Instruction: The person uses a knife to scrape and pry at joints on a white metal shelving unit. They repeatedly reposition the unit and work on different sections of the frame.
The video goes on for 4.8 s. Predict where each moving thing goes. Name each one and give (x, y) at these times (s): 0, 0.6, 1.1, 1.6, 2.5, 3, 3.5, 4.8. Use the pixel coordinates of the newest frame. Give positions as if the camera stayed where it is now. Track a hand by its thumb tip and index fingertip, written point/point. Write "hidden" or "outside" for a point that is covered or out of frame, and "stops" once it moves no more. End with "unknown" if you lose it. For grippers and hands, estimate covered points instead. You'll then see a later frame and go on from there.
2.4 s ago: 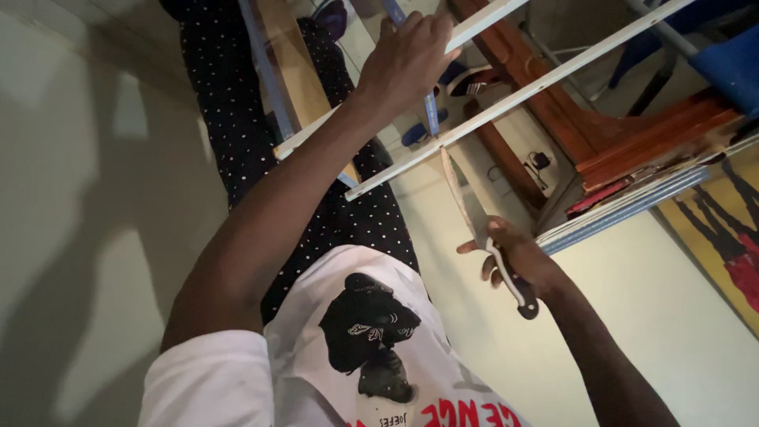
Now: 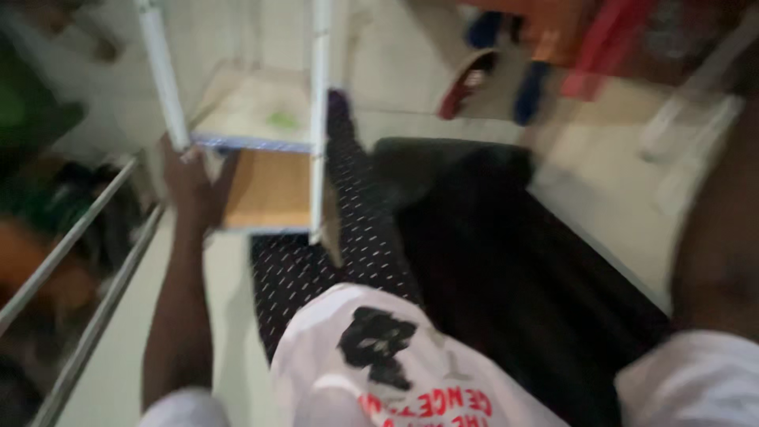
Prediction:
white metal shelving unit with wooden shelves: (255, 125) (249, 130) (260, 120) (255, 119) (260, 115) (282, 106) (289, 116) (290, 116)
left hand: (235, 156)/(201, 160) (197, 139)/(181, 122) (234, 148)/(211, 119) (227, 139)/(207, 113) (221, 136)/(224, 144) (210, 131)/(223, 150) (186, 135)/(207, 153) (189, 139)/(213, 157)
right hand: (663, 20)/outside (309, 389)/(282, 318) (307, 147)/(294, 121) (305, 142)/(287, 128) (302, 137)/(284, 122) (256, 135)/(226, 115) (254, 144)/(222, 121) (252, 136)/(228, 113)

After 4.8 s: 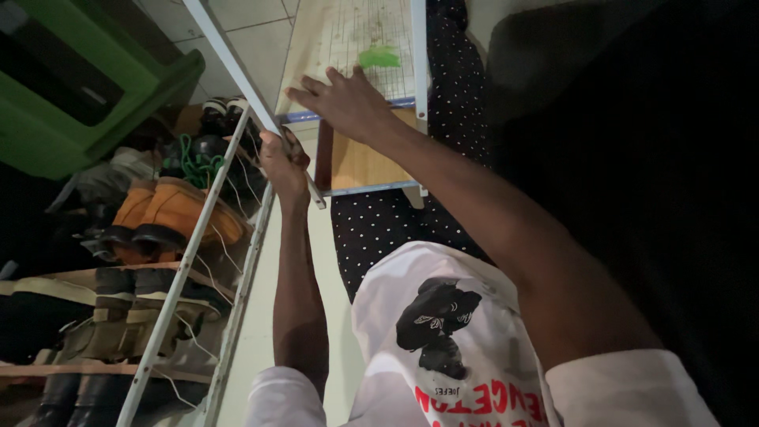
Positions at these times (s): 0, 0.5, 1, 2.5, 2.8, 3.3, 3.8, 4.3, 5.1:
white metal shelving unit with wooden shelves: (356, 65) (357, 60) (356, 61) (346, 120) (312, 117) (292, 117) (256, 122) (256, 113) (250, 118)
kitchen knife with black and white handle: hidden hidden hidden hidden hidden (359, 211) (309, 229) stops
left hand: (262, 135)/(291, 141) (264, 134)/(291, 138) (265, 132)/(290, 138) (280, 144)/(284, 123) (269, 137)/(271, 113) (284, 122)/(251, 102) (263, 127)/(257, 125) (265, 119)/(260, 119) (259, 124)/(253, 125)

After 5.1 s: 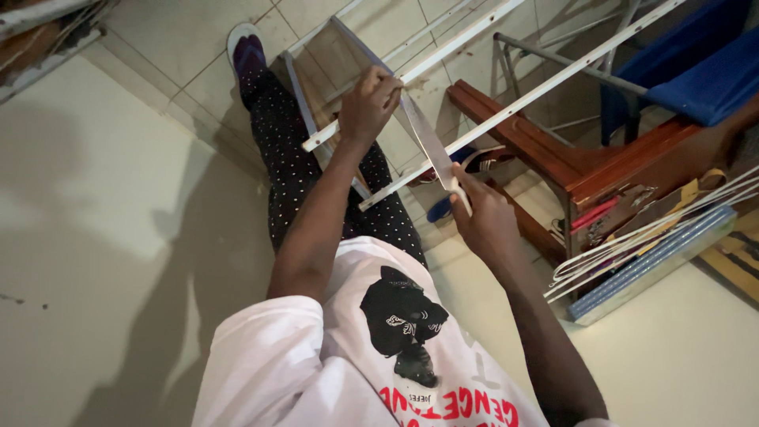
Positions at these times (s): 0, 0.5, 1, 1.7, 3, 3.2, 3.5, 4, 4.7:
white metal shelving unit with wooden shelves: (406, 81) (398, 84) (402, 87) (391, 97) (397, 87) (395, 86) (397, 82) (392, 83) (404, 80)
kitchen knife with black and white handle: (441, 163) (453, 139) (445, 136) (443, 134) (434, 122) (446, 114) (442, 105) (430, 108) (456, 118)
left hand: (399, 88)/(398, 84) (391, 83)/(388, 79) (393, 91)/(393, 87) (382, 103)/(374, 72) (382, 101)/(369, 87) (381, 99)/(369, 89) (385, 96)/(373, 85) (382, 96)/(368, 84) (437, 103)/(436, 96)
right hand: (453, 196)/(456, 163) (466, 170)/(467, 160) (447, 166)/(470, 161) (485, 167)/(466, 124) (453, 140)/(449, 111) (461, 133)/(483, 117) (466, 127)/(480, 118) (449, 125)/(445, 122) (473, 152)/(489, 102)

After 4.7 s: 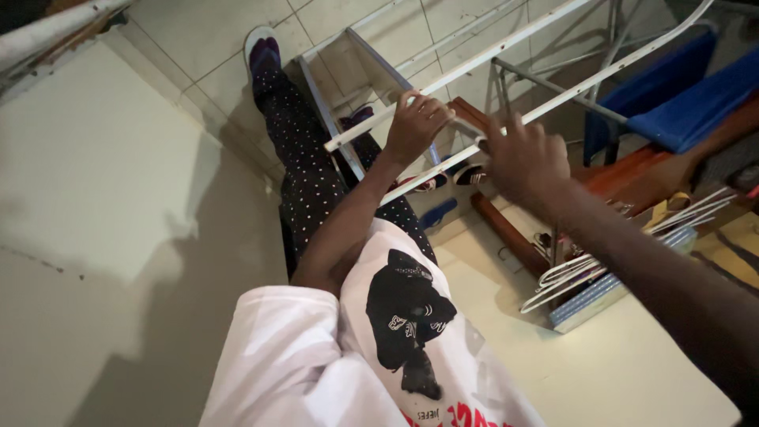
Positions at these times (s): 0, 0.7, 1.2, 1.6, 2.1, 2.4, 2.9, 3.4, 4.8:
white metal shelving unit with wooden shelves: (421, 93) (413, 98) (394, 98) (396, 104) (387, 101) (384, 105) (386, 98) (386, 91) (382, 98)
kitchen knife with black and white handle: (472, 132) (462, 137) (458, 126) (476, 149) (456, 145) (460, 140) (459, 129) (456, 124) (452, 132)
left hand: (451, 117)/(450, 111) (439, 128)/(428, 109) (456, 135)/(446, 113) (481, 151)/(480, 136) (472, 141)/(471, 129) (475, 137)/(473, 124) (477, 138)/(474, 120) (478, 137)/(481, 123) (466, 135)/(469, 120)
right hand: (486, 165)/(504, 119) (491, 167)/(495, 146) (484, 159)/(493, 143) (486, 162)/(502, 134) (475, 172)/(481, 146) (473, 156)/(480, 140) (473, 153)/(493, 136) (475, 141)/(492, 122) (462, 160)/(480, 128)

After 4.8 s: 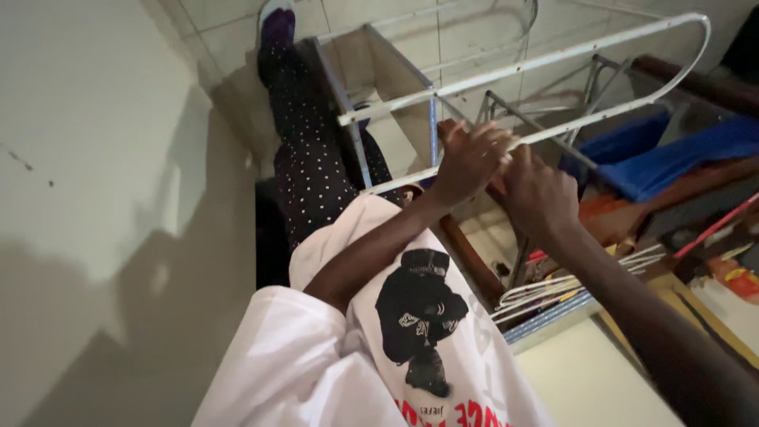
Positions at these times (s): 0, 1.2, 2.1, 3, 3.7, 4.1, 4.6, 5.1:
right hand: (500, 176)/(524, 149) (492, 183)/(518, 167) (494, 178)/(512, 164) (502, 182)/(516, 167) (504, 173)/(515, 167) (504, 173)/(515, 162) (512, 153)/(535, 134) (503, 167)/(508, 180)

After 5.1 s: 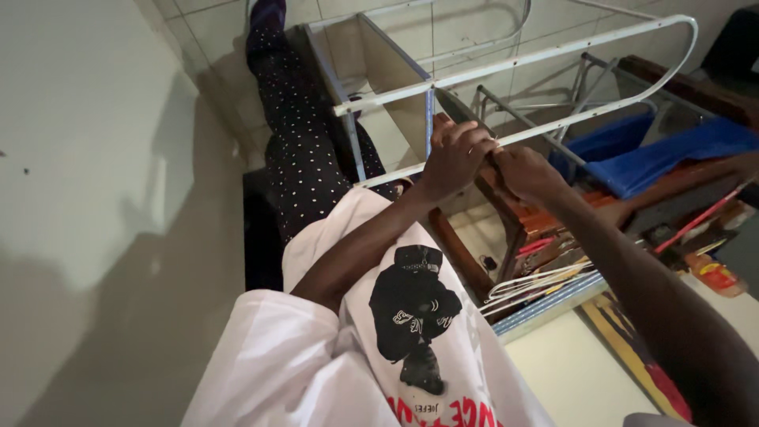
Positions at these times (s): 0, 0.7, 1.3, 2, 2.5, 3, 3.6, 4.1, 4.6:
white metal shelving unit with wooden shelves: (428, 90) (410, 104) (398, 130) (399, 131) (400, 131) (400, 129) (404, 129) (405, 127) (411, 132)
kitchen knife with black and white handle: (484, 139) (499, 240) (458, 272) (452, 268) (454, 265) (455, 269) (455, 265) (461, 259) (459, 253)
left hand: (491, 157)/(496, 137) (435, 182)/(441, 154) (426, 189)/(430, 177) (429, 189)/(426, 182) (431, 188)/(429, 182) (432, 189)/(430, 183) (435, 188)/(431, 182) (427, 188)/(429, 180) (422, 209)/(438, 215)
right hand: (496, 159)/(501, 173) (502, 266)/(507, 254) (457, 298)/(468, 273) (452, 296)/(462, 271) (456, 292)/(465, 269) (457, 294)/(463, 273) (456, 292)/(464, 269) (464, 286)/(471, 268) (481, 262)/(479, 271)

